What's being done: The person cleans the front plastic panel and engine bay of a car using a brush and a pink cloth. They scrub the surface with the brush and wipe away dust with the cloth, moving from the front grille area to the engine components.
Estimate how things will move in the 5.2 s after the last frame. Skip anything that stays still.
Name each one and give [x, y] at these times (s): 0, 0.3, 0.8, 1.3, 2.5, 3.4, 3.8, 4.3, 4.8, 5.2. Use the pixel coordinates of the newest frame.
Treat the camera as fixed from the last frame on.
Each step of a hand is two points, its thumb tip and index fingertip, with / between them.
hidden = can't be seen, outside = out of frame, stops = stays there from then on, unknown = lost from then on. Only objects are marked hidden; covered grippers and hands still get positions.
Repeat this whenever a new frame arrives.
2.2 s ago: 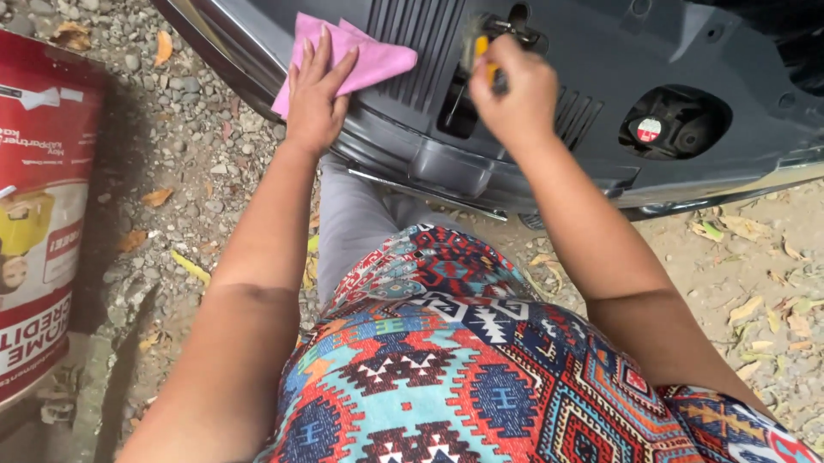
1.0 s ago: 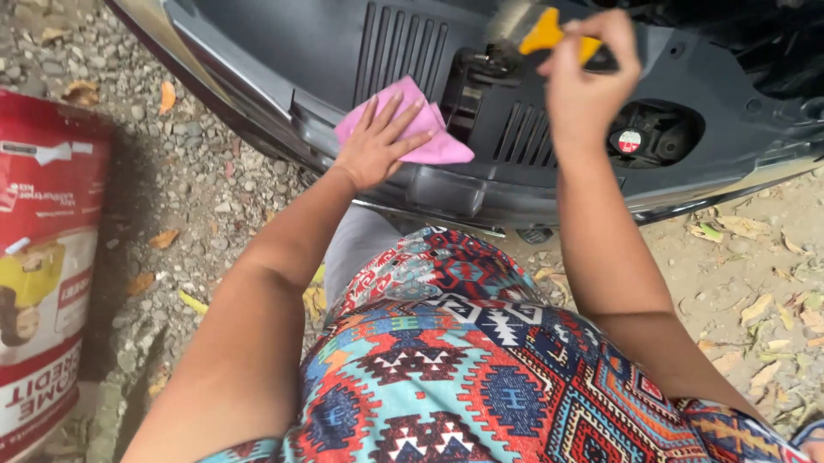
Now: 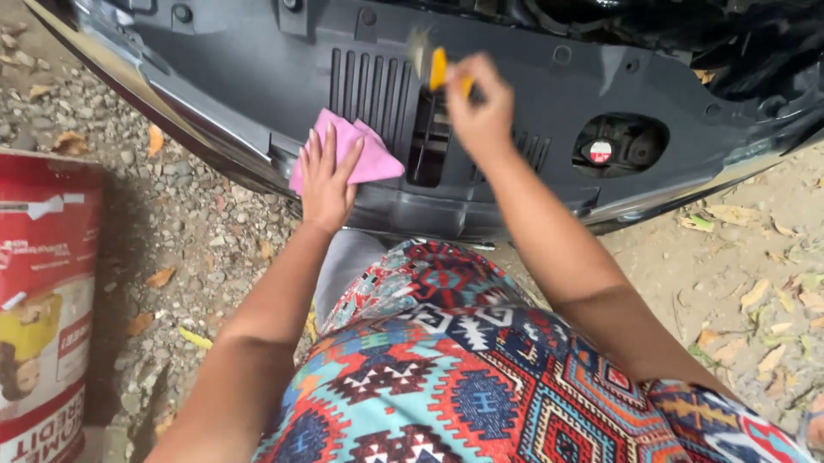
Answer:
pink cloth: [345, 152] [343, 148] [379, 90] [407, 40] [408, 34] [359, 159] stops
paintbrush with yellow and black handle: [439, 68] [644, 59] [592, 73] [600, 101] [626, 113] [534, 208] [537, 208] [530, 215] [543, 202] [562, 181]
left hand: [352, 180]/[360, 142] [349, 177]/[358, 138] [392, 114]/[398, 72] [436, 73]/[429, 12] [437, 55]/[428, 5] [377, 178]/[386, 146] stops
right hand: [455, 73]/[454, 79] [687, 44]/[684, 61] [619, 63]/[619, 81] [624, 101]/[617, 121] [625, 141]/[624, 134] [530, 225]/[528, 219] [529, 229]/[529, 222] [522, 236]/[523, 225] [535, 227]/[537, 216] [544, 212]/[546, 196]

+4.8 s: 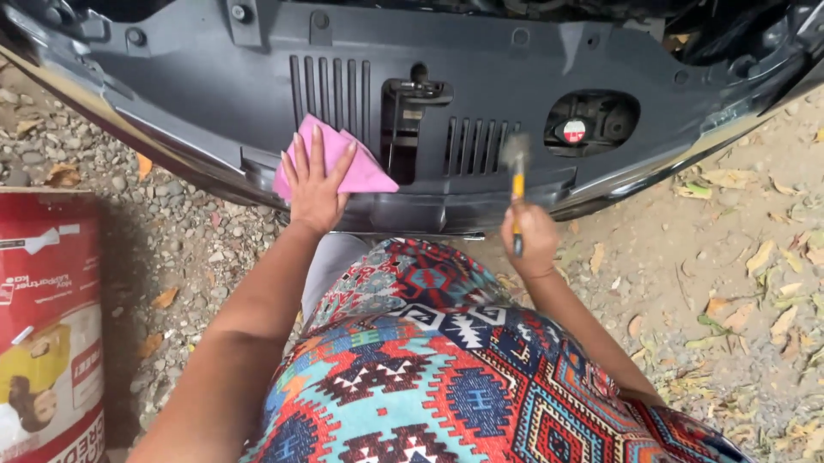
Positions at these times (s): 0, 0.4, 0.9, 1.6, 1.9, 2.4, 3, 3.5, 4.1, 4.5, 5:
pink cloth: [330, 161] [330, 162] [331, 161] [330, 160] [330, 159] [329, 161] [329, 160] [328, 160] [306, 174] [327, 125] [277, 152]
paintbrush with yellow and black handle: [518, 186] [533, 163] [514, 173] [518, 167] [513, 192] [546, 153] [500, 164] [501, 195] [467, 185] [458, 163] [457, 177]
left hand: [351, 184]/[356, 147] [352, 184]/[357, 147] [353, 182]/[357, 147] [355, 183]/[357, 145] [355, 184]/[357, 146] [354, 185]/[355, 146] [357, 185]/[355, 146] [357, 186]/[356, 147] [327, 195]/[326, 159] [347, 137]/[338, 94] [294, 156]/[271, 119]
right hand: [513, 212]/[513, 201] [519, 197]/[519, 181] [504, 210]/[505, 200] [509, 203]/[505, 200] [506, 224]/[501, 222] [532, 189]/[527, 187] [486, 201]/[486, 199] [495, 227]/[491, 226] [472, 217]/[469, 220] [463, 197]/[457, 196] [471, 207]/[463, 209]

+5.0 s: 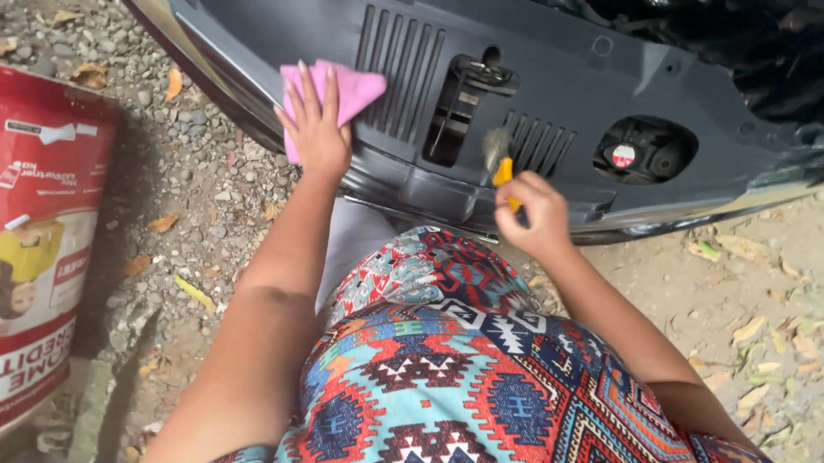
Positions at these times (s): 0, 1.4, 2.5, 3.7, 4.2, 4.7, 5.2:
pink cloth: [324, 103] [96, 144] [113, 159] [140, 126] [138, 134] [139, 128] [217, 82]
paintbrush with yellow and black handle: [503, 171] outside [370, 177] [310, 159] [467, 228] [294, 146] [436, 208]
left hand: [340, 112]/[328, 67] [118, 167]/[90, 138] [127, 181]/[105, 152] [152, 152]/[136, 118] [150, 156]/[132, 125] [153, 151]/[135, 119] [227, 103]/[234, 67]
right hand: [509, 204]/[500, 205] [392, 12]/outside [371, 212]/[370, 197] [313, 190]/[310, 173] [458, 267]/[451, 240] [289, 172]/[288, 156] [441, 237]/[437, 226]

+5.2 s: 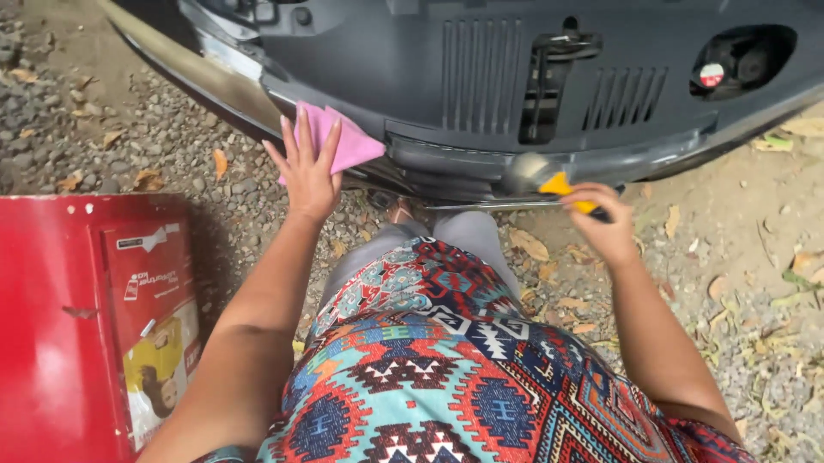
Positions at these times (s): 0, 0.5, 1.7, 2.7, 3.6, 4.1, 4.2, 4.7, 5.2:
pink cloth: [328, 141] [415, 118] [476, 82] stops
paintbrush with yellow and black handle: [556, 185] [653, 178] [801, 125] [771, 89] [743, 56] [742, 44] [727, 53] [760, 62] [743, 55]
left hand: [339, 157]/[341, 123] [415, 150]/[435, 94] [486, 105]/[477, 57] [492, 105]/[480, 62] stops
right hand: [569, 210]/[565, 201] [646, 193]/[649, 188] [798, 145]/[793, 141] [778, 99]/[777, 99] [751, 58]/[755, 53] [760, 16]/[756, 24] [731, 30]/[732, 39] [783, 44]/[788, 47] [752, 40]/[758, 41]

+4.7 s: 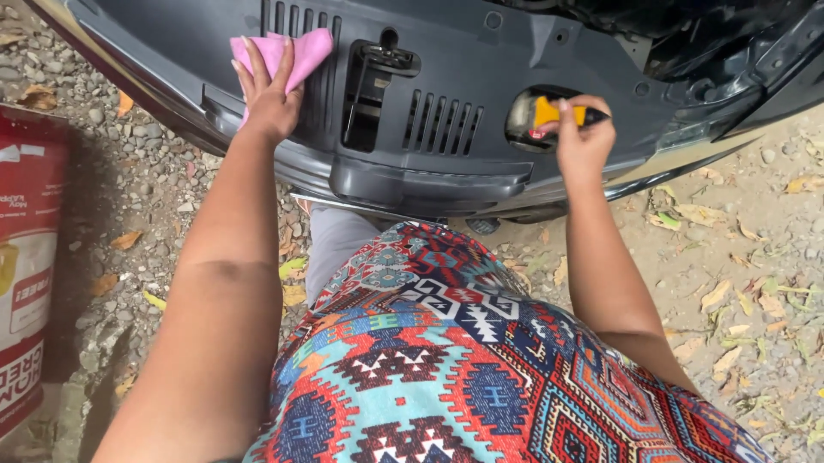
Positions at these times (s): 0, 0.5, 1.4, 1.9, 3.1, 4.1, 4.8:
paintbrush with yellow and black handle: [547, 113] [540, 104] [518, 142] [518, 126] [585, 109] [557, 126] [574, 112]
right hand: [564, 101]/[570, 105] [548, 91]/[553, 94] [516, 150]/[513, 145] [512, 128]/[511, 124] [575, 109]/[577, 104] [552, 141]/[551, 127] [564, 113]/[565, 109]

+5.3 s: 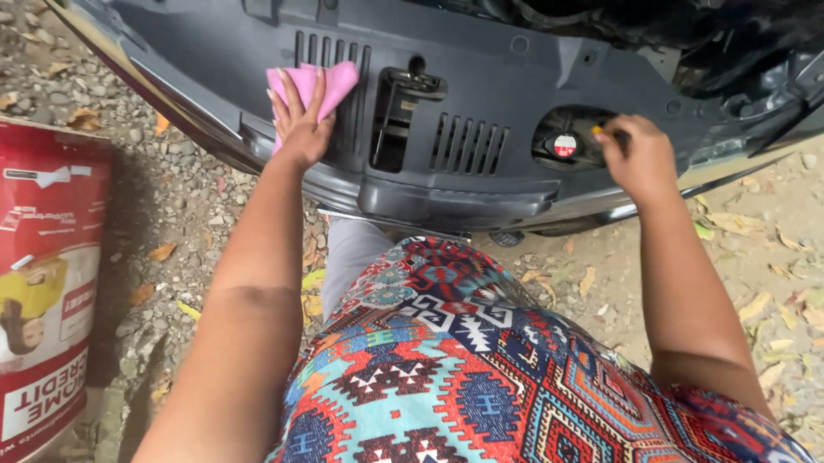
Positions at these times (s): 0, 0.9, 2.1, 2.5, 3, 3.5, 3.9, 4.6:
pink cloth: [310, 95] [311, 94] [310, 97] [307, 106] outside [250, 19] [347, 32] [294, 48]
paintbrush with yellow and black handle: [603, 132] [610, 129] [588, 137] [611, 21] outside [499, 31] [480, 1] [465, 6]
left hand: [331, 114]/[319, 70] [332, 113]/[321, 70] [334, 114]/[325, 74] [325, 128]/[322, 86] [250, 23]/outside [267, 54]/[275, 19] [354, 71]/[369, 12] [304, 90]/[322, 40]
right hand: [600, 133]/[605, 131] [600, 125]/[604, 123] [578, 137]/[585, 132] outside/[659, 3] outside [535, 11]/[542, 29] outside/[495, 3] [459, 4]/[470, 10]

